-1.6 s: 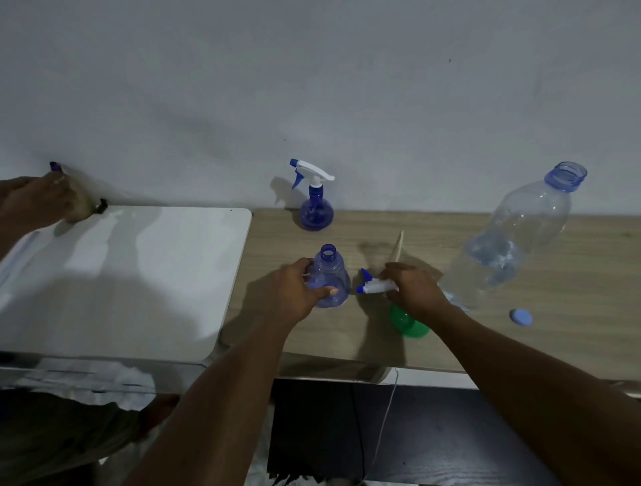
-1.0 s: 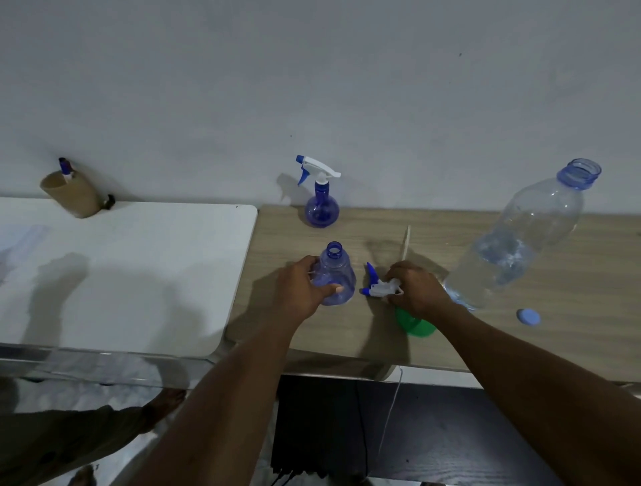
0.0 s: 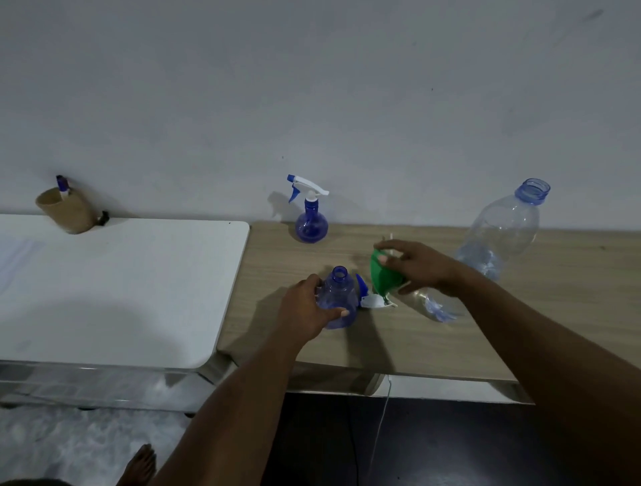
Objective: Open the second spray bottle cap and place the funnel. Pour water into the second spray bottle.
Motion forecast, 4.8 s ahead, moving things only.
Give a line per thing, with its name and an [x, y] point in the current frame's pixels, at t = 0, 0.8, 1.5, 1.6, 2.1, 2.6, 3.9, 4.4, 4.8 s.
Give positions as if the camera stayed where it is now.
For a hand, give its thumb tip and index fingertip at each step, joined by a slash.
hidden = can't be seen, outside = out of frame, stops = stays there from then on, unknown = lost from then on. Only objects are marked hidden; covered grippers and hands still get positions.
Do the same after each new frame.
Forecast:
green plastic funnel: [386, 273] [347, 245] [352, 257] stops
large clear plastic water bottle: [489, 248] [489, 248] [489, 248] [489, 248] [489, 248] [489, 248] [456, 267] [460, 268] [465, 270]
left hand: [346, 314]/[327, 293] [353, 313]/[329, 292] [357, 311]/[337, 289] [357, 310]/[337, 288] [365, 318]/[327, 286] [362, 314]/[339, 293] [354, 304]/[337, 285] stops
right hand: [379, 256]/[375, 246] [347, 270]/[369, 253] [354, 283]/[371, 261] [354, 284]/[371, 259] [370, 293]/[395, 246] [478, 268]/[533, 256] [428, 284]/[432, 241] [431, 288]/[439, 242] [439, 289]/[437, 238]

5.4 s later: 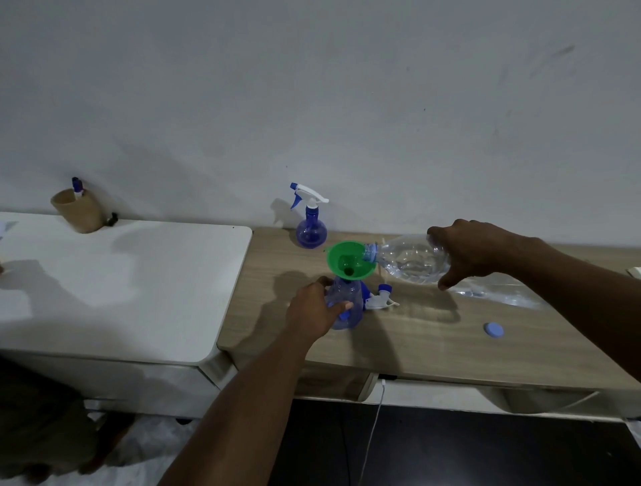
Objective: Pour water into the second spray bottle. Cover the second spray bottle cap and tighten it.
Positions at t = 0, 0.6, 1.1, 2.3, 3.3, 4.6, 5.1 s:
translucent blue spray bottle: [346, 303] [345, 303] [345, 304] [345, 303] [345, 303] [335, 299] [327, 296]
white and blue trigger spray head with tube: [378, 300] [378, 300] [378, 300] [378, 300] [378, 300] [378, 300] [368, 290]
green plastic funnel: [351, 261] [351, 261] [351, 261] [351, 261] [343, 258] [372, 331] [373, 333]
large clear plastic water bottle: [457, 271] [460, 269] [462, 268] [441, 255] [442, 248] stops
left hand: [350, 302]/[335, 287] [350, 302]/[335, 286] [351, 302]/[335, 286] [350, 302]/[334, 285] [349, 305]/[334, 288] [340, 302]/[324, 286] [330, 300]/[313, 283]
right hand: [433, 288]/[431, 243] [437, 286]/[436, 243] [441, 285]/[438, 240] [419, 259]/[444, 241] [338, 283]/[335, 238] [359, 346]/[383, 322] [360, 307]/[367, 285]

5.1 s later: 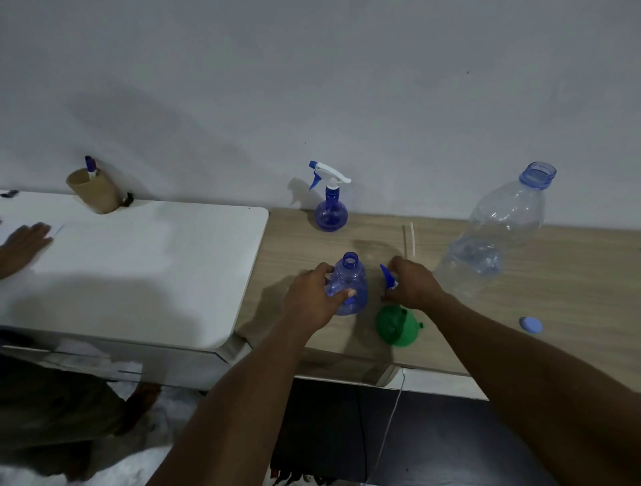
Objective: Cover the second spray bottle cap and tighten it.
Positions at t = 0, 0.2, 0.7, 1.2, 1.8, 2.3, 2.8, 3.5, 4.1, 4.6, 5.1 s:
translucent blue spray bottle: [349, 286] [349, 285] [351, 284] [357, 278] [357, 278] [358, 279] [357, 281] [357, 283] [360, 285] stops
white and blue trigger spray head with tube: [392, 279] [390, 284] [387, 223] [417, 165] [399, 149] [361, 222] [349, 238] [347, 234] [351, 236] stops
left hand: [352, 291]/[333, 272] [354, 291]/[336, 274] [352, 288]/[337, 273] [361, 281]/[345, 268] [359, 283]/[344, 267] [361, 282]/[344, 268] [361, 283]/[344, 266] [362, 288]/[347, 267] [365, 289]/[350, 271] stops
right hand: [383, 297]/[391, 273] [386, 295]/[390, 271] [383, 222]/[381, 230] [403, 169]/[396, 161] [384, 154]/[374, 149] [357, 236]/[346, 212] [356, 255]/[340, 223] [354, 254]/[347, 223] [356, 257]/[353, 228] [357, 260]/[355, 232] [350, 257]/[358, 231]

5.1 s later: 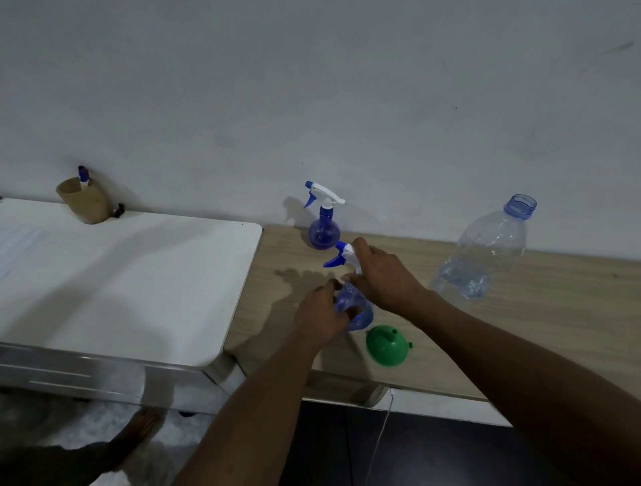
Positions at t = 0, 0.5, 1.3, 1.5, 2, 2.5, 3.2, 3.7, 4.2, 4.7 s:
translucent blue spray bottle: [354, 306] [354, 305] [374, 405] [393, 453] [420, 480] [403, 451] [368, 226] [373, 236] [377, 232] [377, 229]
white and blue trigger spray head with tube: [348, 256] [348, 256] [389, 313] [406, 353] [428, 376] [403, 349] [369, 169] [374, 194] [373, 188] [380, 189]
left hand: [359, 312]/[346, 290] [361, 311]/[344, 289] [393, 398]/[372, 379] [419, 453]/[400, 433] outside/[424, 461] [423, 455]/[396, 424] [373, 232]/[357, 216] [383, 259]/[371, 242] [385, 255]/[366, 224] [397, 255]/[377, 227]
right hand: [344, 276]/[352, 251] [353, 278]/[352, 252] [377, 328]/[371, 321] [392, 359]/[382, 360] [415, 378]/[407, 387] [393, 344]/[385, 354] [372, 180]/[376, 172] [383, 204]/[380, 196] [385, 197]/[380, 188] [394, 171]/[398, 156]

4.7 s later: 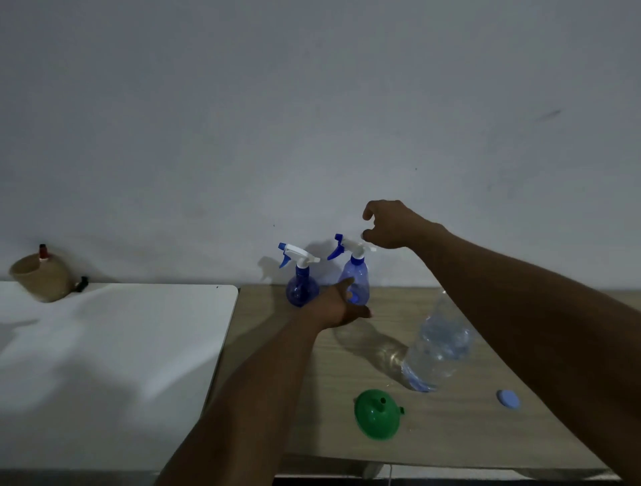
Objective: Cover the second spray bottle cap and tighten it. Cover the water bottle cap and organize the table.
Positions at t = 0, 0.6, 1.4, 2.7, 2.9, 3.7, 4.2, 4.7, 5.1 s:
green plastic funnel: [378, 414] [378, 414] hidden hidden hidden hidden [381, 414] [386, 345] [402, 305]
large clear plastic water bottle: [448, 336] [455, 331] [484, 335] [485, 341] [484, 341] [497, 345] [497, 344] [491, 317] [472, 255]
small blue bottle cap: [508, 399] [508, 399] [513, 396] [533, 272] [535, 275] [524, 275] [529, 277] [530, 240] [501, 196]
left hand: [376, 316]/[354, 284] [506, 348]/[447, 289] [534, 350]/[479, 309] [544, 349]/[477, 309] [538, 349]/[477, 308] [547, 364]/[482, 314] [389, 411]/[387, 388] [388, 334]/[387, 329] [397, 291]/[400, 287]
right hand: [364, 232]/[366, 216] [526, 228]/[524, 237] [517, 401]/[504, 395] [517, 268]/[557, 270] [525, 282]/[542, 273] [511, 278]/[531, 278] [507, 286]/[505, 293] [513, 239]/[504, 260] [481, 196]/[491, 217]

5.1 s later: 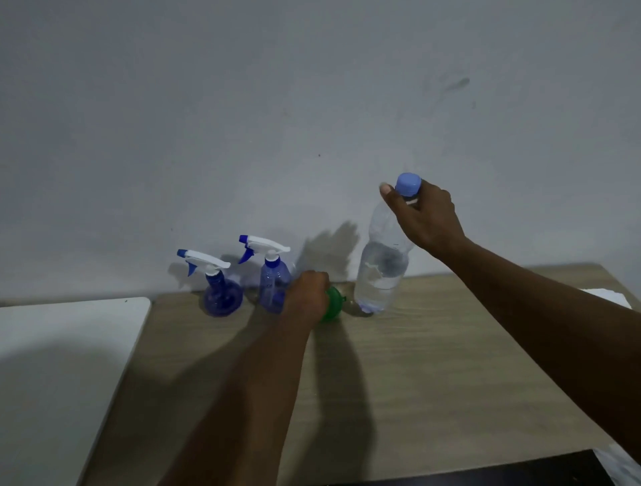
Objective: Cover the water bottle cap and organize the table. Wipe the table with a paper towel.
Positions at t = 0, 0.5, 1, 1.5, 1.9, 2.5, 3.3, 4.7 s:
left hand: [320, 292]/[324, 286] [328, 289]/[329, 286] [338, 287]/[332, 272] [376, 249]/[359, 229] [491, 190]/[451, 165] outside outside outside/[629, 334]
right hand: [386, 185]/[401, 207] [379, 198]/[387, 199] [375, 200]/[392, 197] [426, 209]/[439, 180] [550, 180]/[541, 139] outside outside outside

